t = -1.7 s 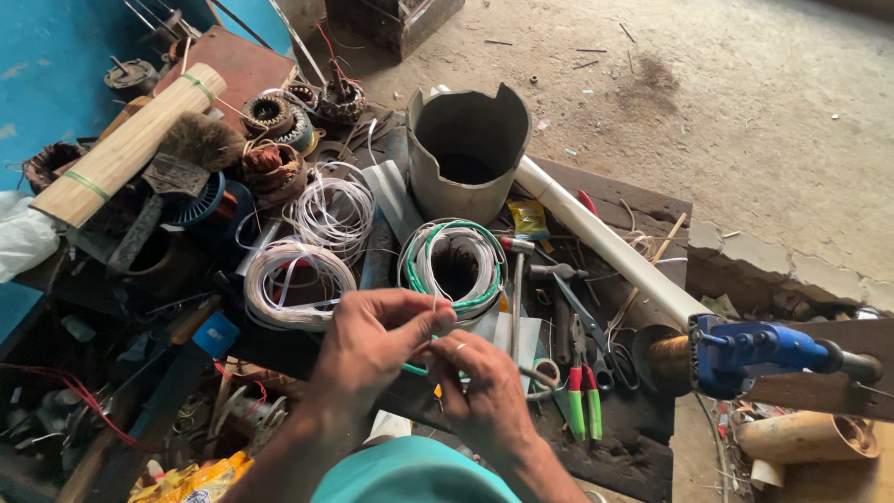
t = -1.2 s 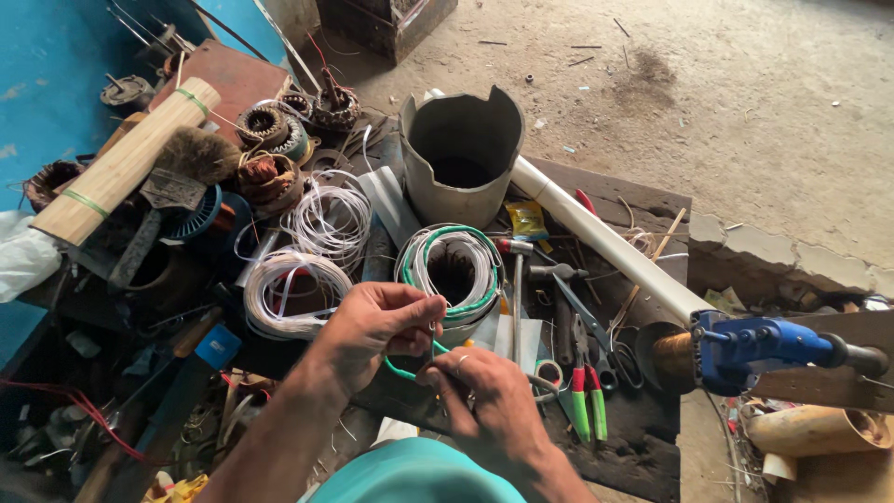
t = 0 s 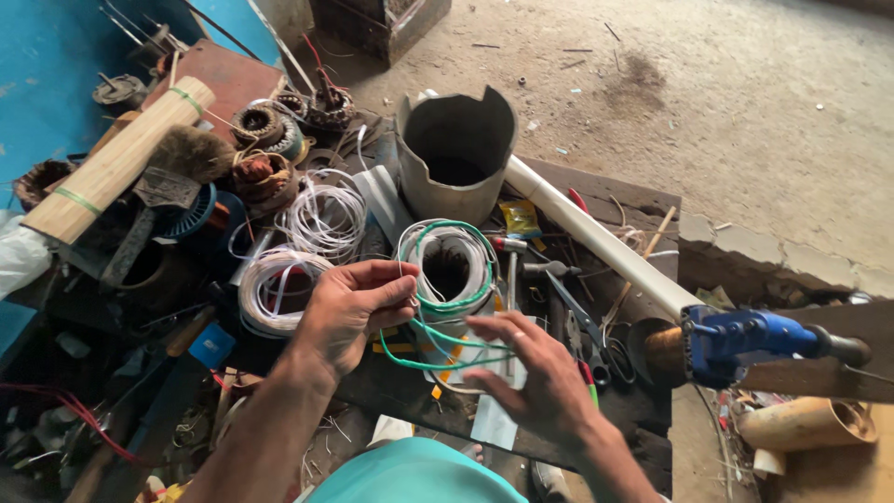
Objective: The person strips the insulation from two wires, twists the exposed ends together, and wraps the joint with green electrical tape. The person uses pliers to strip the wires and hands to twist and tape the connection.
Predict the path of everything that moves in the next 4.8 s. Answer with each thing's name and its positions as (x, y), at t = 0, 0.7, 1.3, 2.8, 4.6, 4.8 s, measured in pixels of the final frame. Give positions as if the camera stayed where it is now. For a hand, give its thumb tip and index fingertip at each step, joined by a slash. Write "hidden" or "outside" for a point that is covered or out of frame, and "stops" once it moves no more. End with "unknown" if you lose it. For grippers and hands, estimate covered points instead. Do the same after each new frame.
green lead wire: (444, 342) (454, 335) (444, 290) (491, 279) (459, 268) (463, 273)
left hand: (409, 280)/(414, 272) (439, 289)/(451, 280) (446, 281)/(451, 271) (441, 260)/(457, 252) (430, 273)/(438, 263) (423, 271)/(432, 259)
right hand: (464, 379)/(470, 328) (470, 327)/(470, 311) (472, 294)/(476, 293) (571, 404)/(574, 381) unknown

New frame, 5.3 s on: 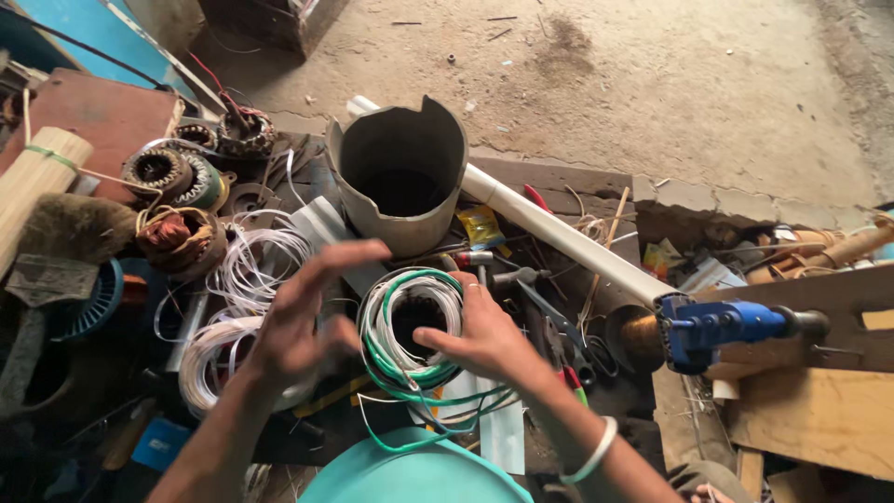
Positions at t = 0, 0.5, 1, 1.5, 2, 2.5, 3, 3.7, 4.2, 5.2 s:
green electrical tape roll: hidden hidden hidden hidden (460, 371) (439, 376) (481, 373) (449, 348) (473, 331) (469, 308)
green lead wire: (447, 400) (447, 400) (447, 400) (447, 400) (510, 336) (491, 336) (490, 343) (482, 376) (480, 376) (496, 364)
motor stator with white windings: (416, 326) (423, 331) (425, 308) stops
left hand: (365, 345)/(381, 261) (318, 335)/(339, 285) (404, 386)/(394, 323) (450, 376)/(458, 324) (440, 358)/(449, 341) (424, 361)/(430, 334) (430, 359)/(432, 351) (432, 365)/(438, 340) (440, 349)/(450, 353) (452, 362)/(454, 344)
right hand: (428, 332)/(448, 271) (435, 316)/(384, 286) (538, 340)/(525, 307) (612, 479)/(590, 453) (477, 391)/(454, 384) (459, 403)/(435, 391) (499, 431)/(480, 380) (460, 337)/(466, 343) (466, 358)/(469, 330) (459, 321)/(479, 327)

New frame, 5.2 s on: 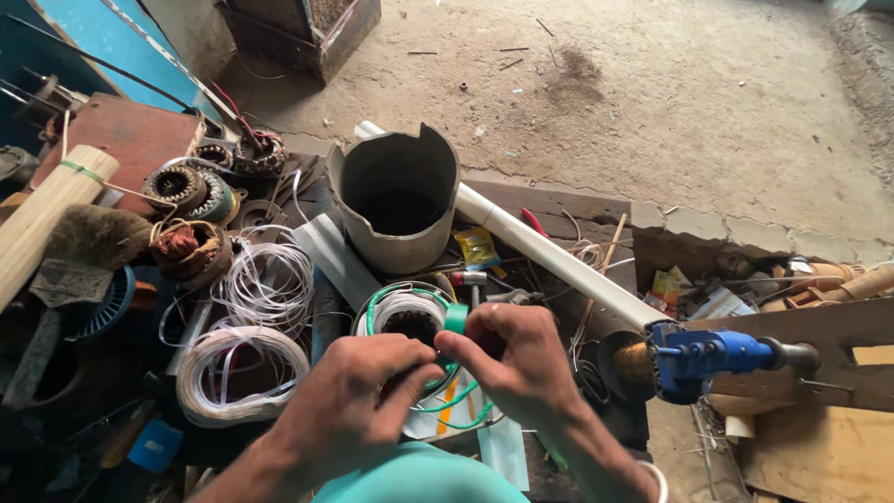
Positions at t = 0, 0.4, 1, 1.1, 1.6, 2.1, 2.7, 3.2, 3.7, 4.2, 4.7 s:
green electrical tape roll: (454, 330) (458, 397) (453, 372) (465, 397) (442, 335) (463, 369) (469, 375) (472, 319) (459, 384) (445, 353) (447, 319)
green lead wire: (453, 383) (454, 373) (462, 384) (456, 373) (467, 380) (467, 360) (462, 386) (456, 387) (464, 377) stops
left hand: (431, 381)/(435, 364) (423, 370)/(430, 370) (431, 370)/(430, 348) (431, 371)/(436, 369) (439, 377)/(431, 350) (420, 357)/(437, 330) (443, 382)/(435, 364) (438, 374)/(449, 364) (433, 377)/(442, 379) (426, 368)/(426, 332) (447, 349)/(432, 295)
right hand: (443, 342)/(463, 350) (468, 357)/(480, 349) (459, 334)/(469, 363) (463, 345)/(473, 347) (462, 331)/(479, 361) (483, 345)/(492, 346) (454, 342)/(473, 364) (448, 361)/(462, 344) (473, 376)/(478, 345) (461, 346)/(464, 358) (469, 368)/(477, 365)

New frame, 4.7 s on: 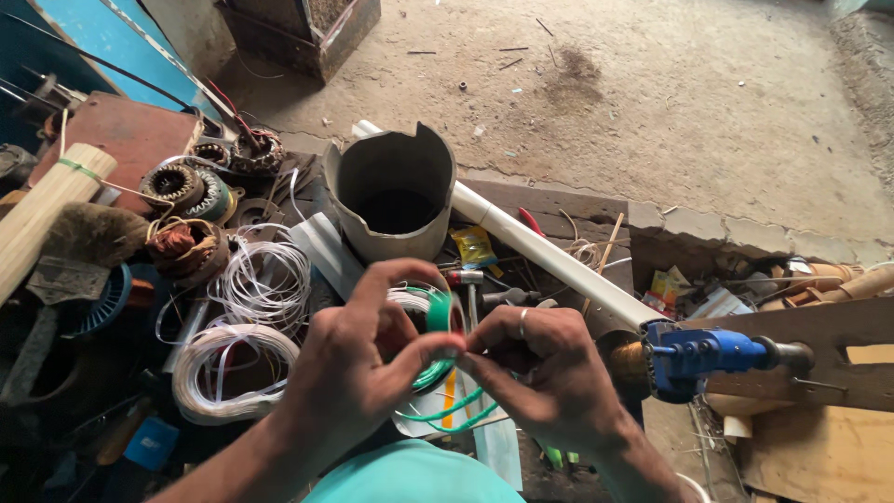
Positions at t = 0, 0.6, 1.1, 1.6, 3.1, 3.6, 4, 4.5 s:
green electrical tape roll: (443, 317) (424, 424) (441, 339) (442, 427) (437, 416) (408, 385) (463, 323) (441, 383)
left hand: (443, 347)/(428, 293) (468, 392)/(443, 351) (455, 370)/(459, 331) (438, 405)/(458, 385) (453, 385)/(463, 370) (457, 364)/(440, 339) (465, 368)/(472, 363) (452, 359)/(450, 349)
right hand: (465, 366)/(473, 363) (480, 368)/(480, 364) (477, 383)/(490, 377) (481, 379)/(489, 375) (478, 365)/(491, 362) (478, 355)/(483, 369) (471, 374)/(492, 377) (476, 358)/(483, 350)

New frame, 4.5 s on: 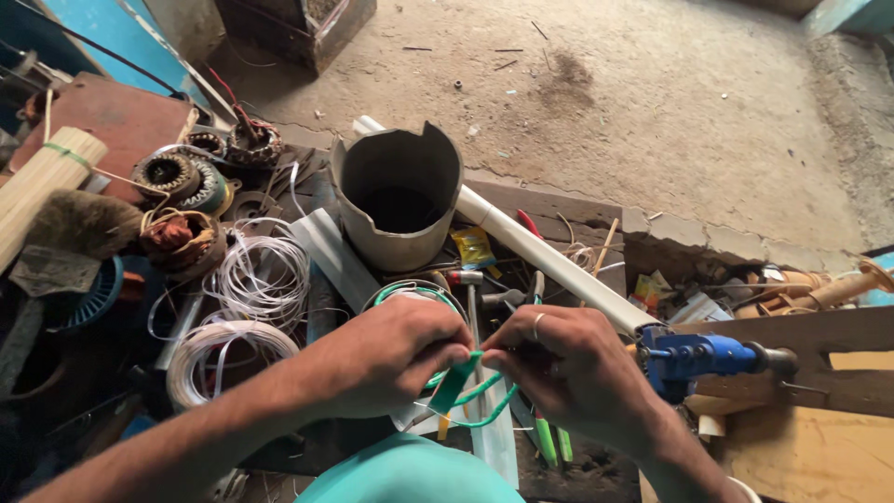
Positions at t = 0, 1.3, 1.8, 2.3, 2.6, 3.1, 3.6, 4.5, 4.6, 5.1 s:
green electrical tape roll: (450, 387) (465, 335) (455, 310) (459, 384) (461, 417) (470, 395) (475, 338) (435, 301) (461, 317) (435, 411)
left hand: (462, 363)/(458, 352) (483, 382)/(468, 351) (470, 353)/(472, 350) (463, 361)/(466, 354) (458, 380)/(463, 368) (467, 346)/(469, 314) (465, 339)/(463, 300) (461, 337)/(461, 309) (472, 357)/(479, 336) (434, 406)/(460, 374)
right hand: (488, 363)/(495, 355) (499, 357)/(513, 353) (491, 366)/(496, 362) (501, 360)/(494, 349) (488, 369)/(492, 362) (490, 372)/(501, 364) (500, 373)/(507, 366) (484, 367)/(501, 365) (481, 375)/(497, 371) (497, 361)/(506, 359)

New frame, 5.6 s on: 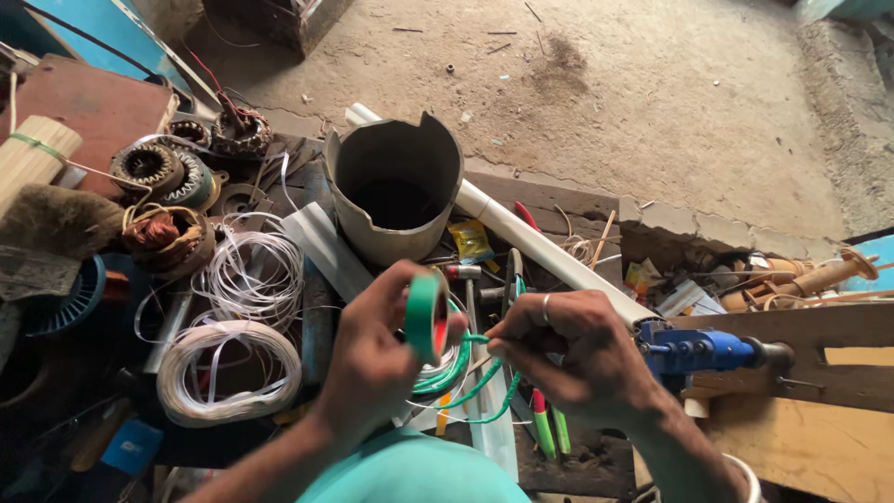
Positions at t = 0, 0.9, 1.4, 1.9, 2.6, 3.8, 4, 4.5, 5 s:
green electrical tape roll: (426, 319) (446, 333) (473, 387) (461, 326) (478, 354) (496, 357) (485, 309) (491, 353) (501, 306)
green lead wire: (482, 352) (490, 352) (493, 350) (499, 344) (505, 331) (470, 360) (473, 366) (480, 350) (481, 368)
left hand: (456, 333)/(444, 298) (462, 360)/(463, 325) (473, 340)/(472, 337) (488, 334)/(471, 300) (464, 333)/(475, 331) (466, 341)/(480, 353) (459, 334)/(472, 347) (473, 345)/(468, 332) (464, 338)/(482, 343)
right hand: (500, 351)/(511, 351) (507, 351)/(513, 351) (511, 350)/(515, 350) (519, 337)/(525, 338) (512, 353)/(513, 315) (508, 352)/(511, 329) (467, 338)/(478, 314) (493, 320)/(508, 346) (470, 346)/(497, 325)

